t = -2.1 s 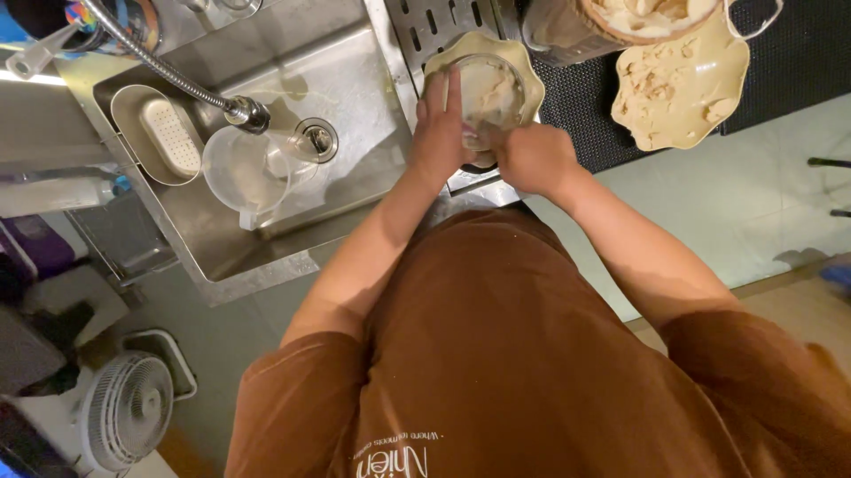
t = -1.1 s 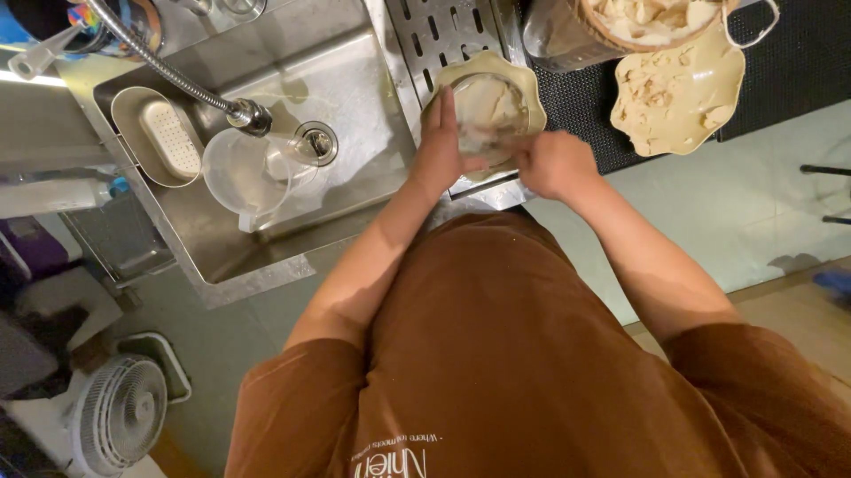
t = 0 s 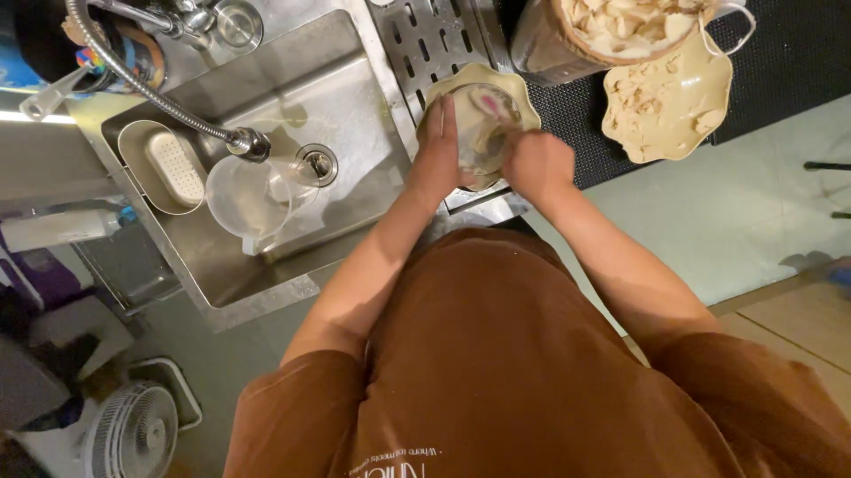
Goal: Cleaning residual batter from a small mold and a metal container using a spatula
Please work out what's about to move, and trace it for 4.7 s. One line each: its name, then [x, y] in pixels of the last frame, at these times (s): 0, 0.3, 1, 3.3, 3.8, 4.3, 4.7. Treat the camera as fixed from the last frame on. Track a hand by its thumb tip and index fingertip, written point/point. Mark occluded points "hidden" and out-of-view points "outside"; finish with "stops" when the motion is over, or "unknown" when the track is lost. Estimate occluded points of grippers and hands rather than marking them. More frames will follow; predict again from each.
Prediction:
small pink-tipped spatula: [501, 117] [509, 119] [472, 122] [485, 149] [493, 122] [468, 150] [477, 158]
round metal sieve with batter: [481, 122] [480, 121] [482, 115] [468, 131] [466, 137] [483, 113] [483, 115]
pale yellow scalloped bowl: [480, 125] [478, 122] [480, 118] [468, 135] [466, 137] [482, 116] [483, 117]
left hand: [475, 181]/[445, 97] [473, 179]/[451, 92] [486, 174]/[443, 100] [260, 442]/[335, 317] [444, 185]/[446, 88] [477, 167]/[439, 99] [483, 170]/[436, 106]
right hand: [502, 154]/[499, 148] [510, 159]/[504, 150] [490, 157]/[490, 153] [498, 167]/[492, 161] [503, 151]/[493, 127] [493, 177]/[485, 161] [498, 170]/[493, 167]

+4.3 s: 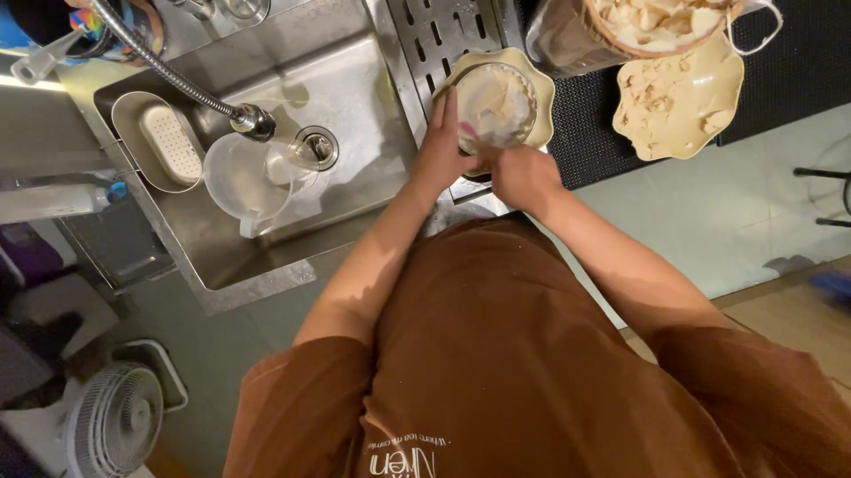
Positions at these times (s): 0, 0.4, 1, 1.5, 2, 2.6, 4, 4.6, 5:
small pink-tipped spatula: [479, 142] [488, 150] [490, 127] [499, 154] [513, 129] [488, 131] [517, 105] [483, 149] [501, 113]
round metal sieve with batter: [495, 105] [494, 106] [496, 119] [494, 131] [504, 126] [494, 128] [487, 114] stops
pale yellow scalloped bowl: [493, 108] [494, 109] [496, 123] [495, 131] [506, 126] [498, 128] [490, 111] stops
left hand: [485, 160]/[451, 88] [492, 163]/[448, 95] [480, 180]/[463, 90] [476, 179]/[460, 88] [481, 183]/[489, 81] [474, 179]/[455, 94] [472, 164]/[444, 73] [478, 162]/[437, 82] [482, 161]/[437, 84]
right hand: [503, 170]/[494, 153] [509, 163]/[503, 160] [510, 155]/[501, 147] [523, 166]/[503, 152] [523, 164]/[513, 147] [500, 164]/[486, 143] [522, 134]/[509, 114] [511, 167]/[511, 165] [520, 138]/[508, 121]

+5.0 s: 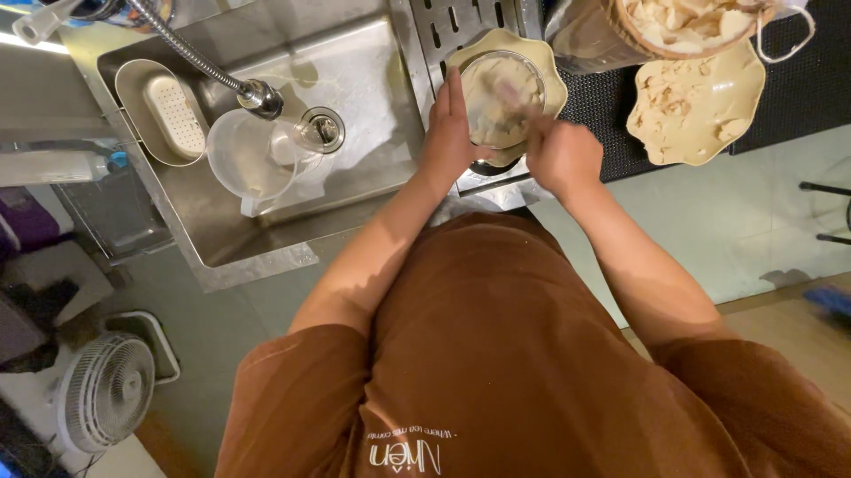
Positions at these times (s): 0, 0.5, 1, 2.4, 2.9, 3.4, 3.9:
small pink-tipped spatula: [519, 104] [487, 135] [538, 101] [488, 121] [523, 115] [500, 139] [533, 98]
left hand: [494, 151]/[454, 69] [497, 151]/[455, 72] [490, 161]/[460, 84] [499, 151]/[463, 69] [505, 149]/[461, 74] [467, 158]/[514, 49] [495, 154]/[468, 64]
right hand: [536, 131]/[526, 112] [504, 153]/[506, 139] [540, 137]/[526, 119] [520, 152]/[500, 132] [536, 140]/[531, 143] [520, 166]/[497, 124] [533, 128]/[522, 110]

